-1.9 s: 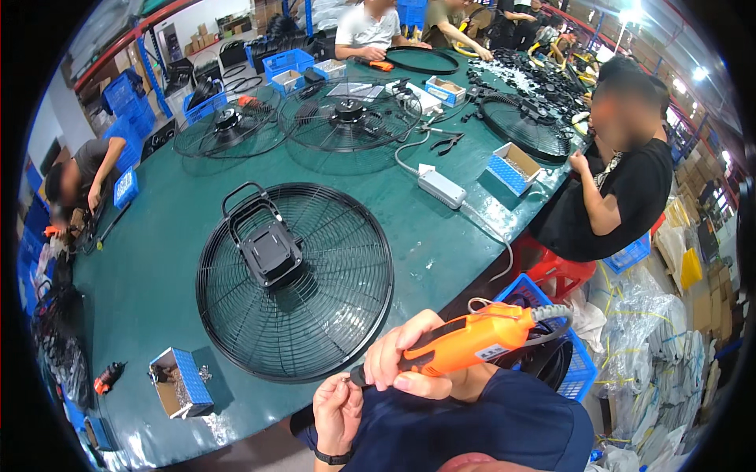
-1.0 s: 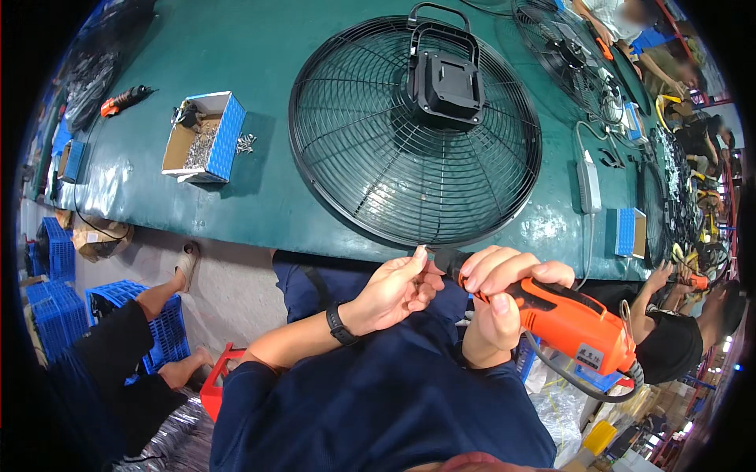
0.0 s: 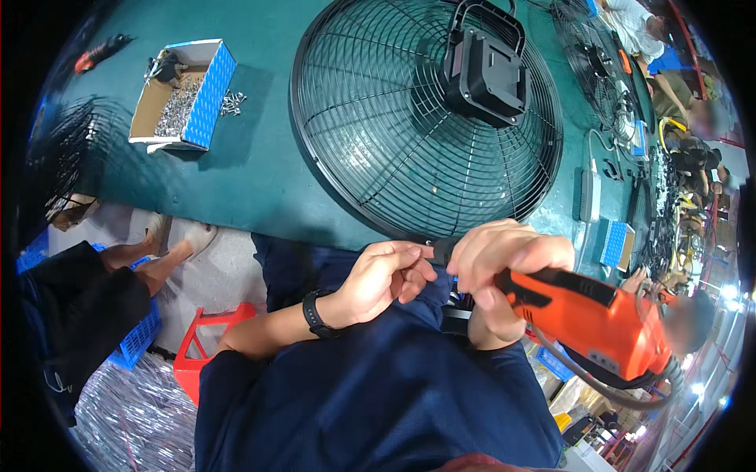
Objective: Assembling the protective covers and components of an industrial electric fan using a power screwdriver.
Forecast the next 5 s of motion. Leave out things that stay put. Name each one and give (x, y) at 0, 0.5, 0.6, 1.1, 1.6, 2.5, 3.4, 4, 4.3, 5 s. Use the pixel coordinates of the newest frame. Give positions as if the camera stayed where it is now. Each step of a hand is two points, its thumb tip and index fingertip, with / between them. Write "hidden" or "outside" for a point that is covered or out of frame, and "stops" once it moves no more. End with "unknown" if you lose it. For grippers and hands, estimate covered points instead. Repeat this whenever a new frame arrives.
orange electric screwdriver: (573, 310) (584, 237) (576, 223) (560, 192) (571, 222) (547, 246) (591, 301) (583, 340) (582, 360) (584, 347)
black round fan guard with motor and handle: (426, 120) (426, 120) (426, 120) (436, 107) (445, 114) (426, 120) (429, 113) stops
left hand: (414, 249)/(432, 255) (332, 229)/(348, 205) (311, 213)/(320, 182) (334, 170)/(334, 178) (332, 137)/(318, 113) (280, 78)/(284, 70) (371, 259)/(381, 253) (397, 278)/(407, 274) (401, 265)/(404, 257) (399, 269)/(395, 279)
right hand: (479, 292)/(530, 265) (579, 229)/(585, 200) (573, 213)/(576, 188) (553, 197)/(552, 189) (559, 229)/(561, 198) (526, 261)/(532, 222) (561, 298)/(582, 270) (537, 341)/(577, 316) (532, 366)/(578, 342) (532, 362)/(571, 333)

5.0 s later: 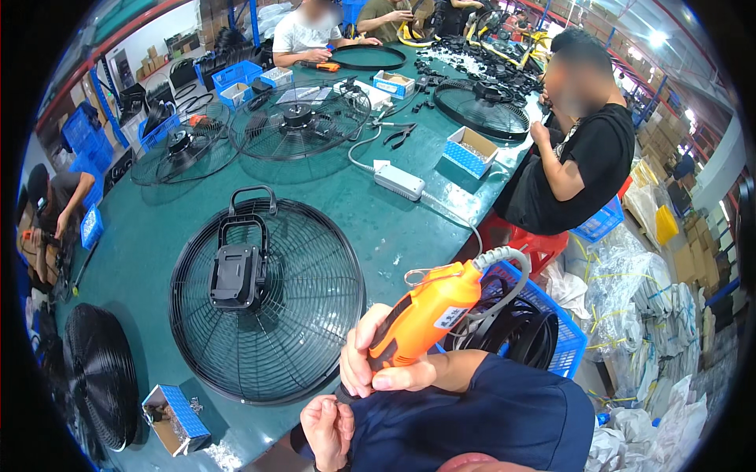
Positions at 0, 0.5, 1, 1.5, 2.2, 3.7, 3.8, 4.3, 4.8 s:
orange electric screwdriver: (419, 319) (420, 346) (411, 353) (403, 361) (332, 335) (377, 247) (382, 247) stops
left hand: (323, 402)/(337, 405) (342, 395)/(352, 386) (337, 386)/(354, 386) (336, 386)/(349, 379) (335, 383)/(352, 386) (270, 404)/(234, 397) (267, 406)/(231, 399) (258, 409)/(235, 395) (251, 402)/(235, 393)
right hand: (379, 384)/(365, 345) (407, 377)/(398, 329) (405, 378)/(394, 328) (396, 387)/(382, 340) (309, 383)/(294, 340) (363, 256)/(355, 244) (371, 251)/(362, 238) stops

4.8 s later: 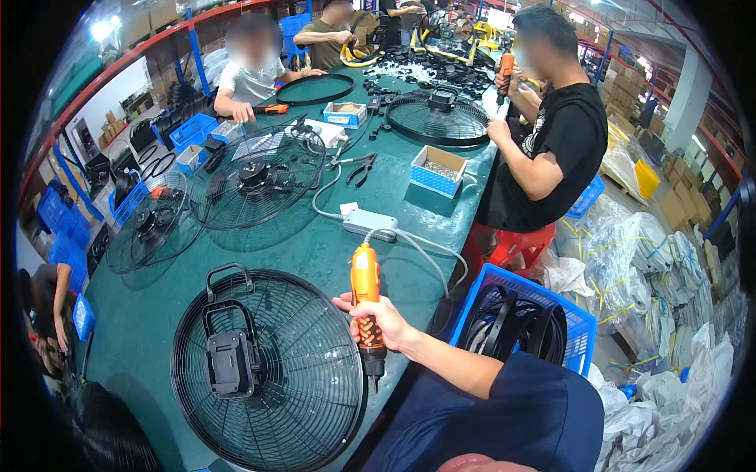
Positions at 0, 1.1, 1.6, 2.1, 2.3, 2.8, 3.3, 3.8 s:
orange electric screwdriver: (367, 297) (360, 305) (359, 306) (357, 311) (356, 308) (349, 317) (366, 343) (371, 343)
black round fan guard with motor and handle: (269, 371) (264, 359) (258, 357) (257, 357) (257, 355) (255, 355) (257, 365) (258, 367)
left hand: (280, 471)/(262, 464) (271, 458)/(249, 452) (257, 455)/(251, 455) (250, 455)/(249, 456) (251, 455)/(249, 454) (237, 456)/(244, 455) (227, 457)/(227, 452) outside
right hand: (355, 311)/(344, 301) (350, 317)/(337, 304) (349, 319)/(337, 304) (348, 323)/(335, 312) (347, 324)/(333, 311) (342, 331)/(327, 316) (361, 368)/(343, 349) (369, 367)/(345, 338)

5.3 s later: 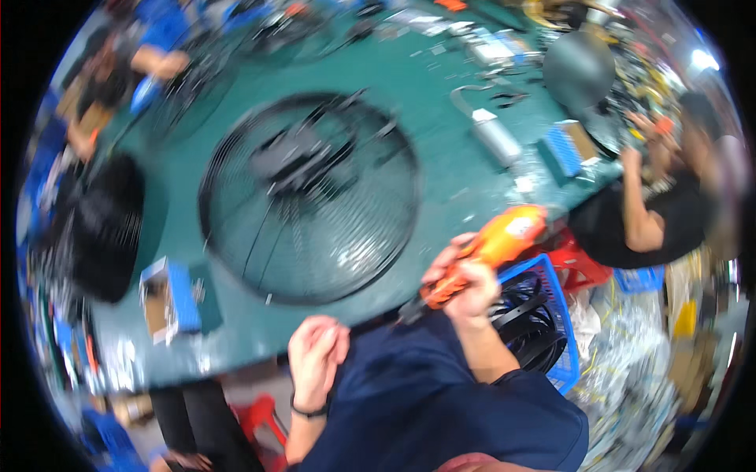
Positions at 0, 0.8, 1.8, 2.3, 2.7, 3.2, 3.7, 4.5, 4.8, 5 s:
orange electric screwdriver: (484, 255) (488, 332) (458, 308) (419, 271) (402, 260) (470, 169) (428, 114) (453, 110) (453, 116) (452, 116)
black round fan guard with motor and handle: (308, 198) (308, 198) (308, 198) (308, 198) (308, 198) (308, 198) (304, 201) (293, 213) (292, 203) (299, 197)
left hand: (333, 331)/(335, 323) (369, 312)/(384, 315) (374, 280)/(388, 288) (373, 286)/(392, 286) (368, 284)/(391, 280) (353, 314)/(371, 296) (358, 309)/(361, 291) (298, 295)/(299, 305) (269, 293)/(284, 314) (279, 287)/(291, 318)
right hand: (466, 268)/(460, 239) (466, 345)/(486, 297) (412, 307)/(432, 264) (389, 293)/(397, 246) (363, 288)/(369, 250) (454, 163)/(445, 137) (420, 108)/(402, 104) (456, 114)/(429, 104) (465, 113)/(429, 100) (463, 114)/(428, 101)

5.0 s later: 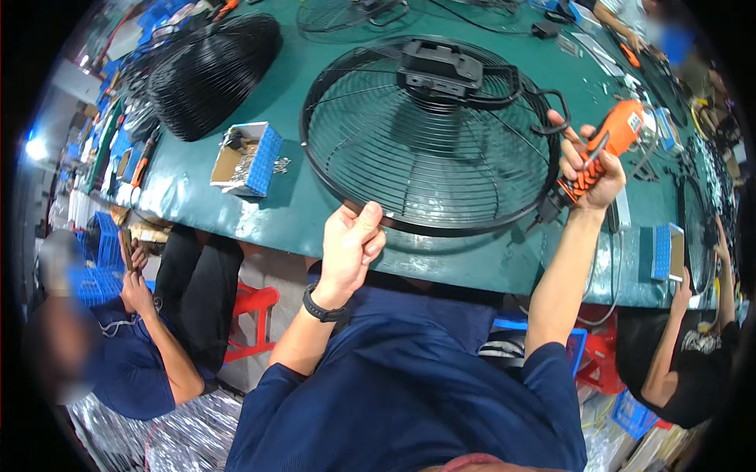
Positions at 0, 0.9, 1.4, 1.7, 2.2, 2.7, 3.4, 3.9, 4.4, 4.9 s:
orange electric screwdriver: (600, 151) (592, 151) (581, 145) (579, 146) (579, 148) (580, 149) (584, 151) (589, 148) (568, 194) (571, 231)
black round fan guard with motor and handle: (430, 136) (441, 134) (438, 134) (441, 133) (438, 135) (438, 134) (441, 134) (447, 128) (417, 151) (429, 171)
left hand: (371, 198)/(362, 233) (449, 265)/(450, 238) (451, 249)/(446, 245) (447, 248)/(441, 244) (235, 287)/(234, 289) (304, 239)/(298, 239) (313, 219)/(299, 224) (320, 219)/(305, 223) (316, 216)/(304, 214) (347, 240)/(313, 190)
right hand: (609, 155)/(587, 125) (597, 148)/(579, 126) (580, 141)/(566, 128) (575, 135)/(562, 130) (577, 135)/(565, 129) (578, 135)/(565, 129) (584, 137)/(570, 129) (588, 137)/(574, 129) (571, 188)/(556, 171) (566, 239)/(556, 211)

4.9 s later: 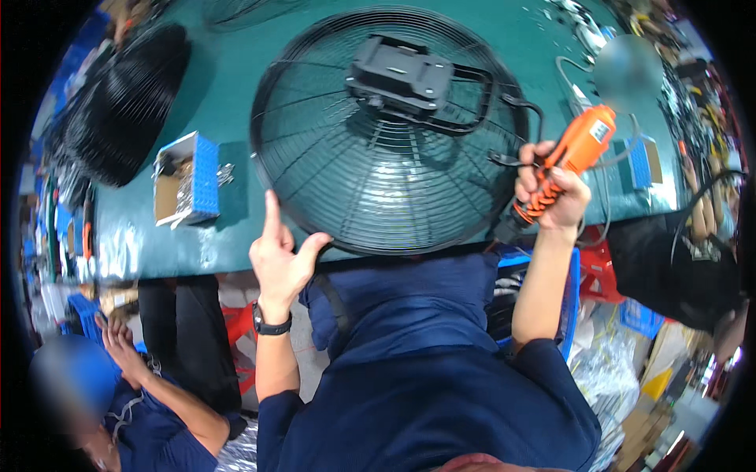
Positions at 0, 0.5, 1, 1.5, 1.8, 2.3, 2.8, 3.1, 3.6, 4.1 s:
orange electric screwdriver: (565, 165) (560, 174) (557, 173) (554, 173) (551, 174) (556, 170) (557, 169) (557, 171) (555, 169) (556, 193)
black round fan guard with motor and handle: (389, 132) (414, 126) (421, 129) (407, 133) (402, 134) (388, 128) (393, 114) (392, 114) (376, 121) (390, 121)
left hand: (324, 235)/(269, 193) (310, 237)/(262, 193) (311, 221)/(259, 183) (319, 224)/(263, 186) (323, 225)/(261, 187) (331, 231)/(267, 191) (325, 241)/(268, 198) (327, 242)/(267, 199) (328, 225)/(271, 185) (320, 195)/(276, 154)
right hand: (562, 174)/(543, 147) (552, 191)/(538, 162) (547, 186)/(535, 167) (552, 183)/(533, 159) (551, 182)/(535, 158) (560, 186)/(540, 161) (561, 198)/(540, 170) (562, 200)/(541, 173) (560, 183)/(540, 158) (552, 209)/(533, 179)

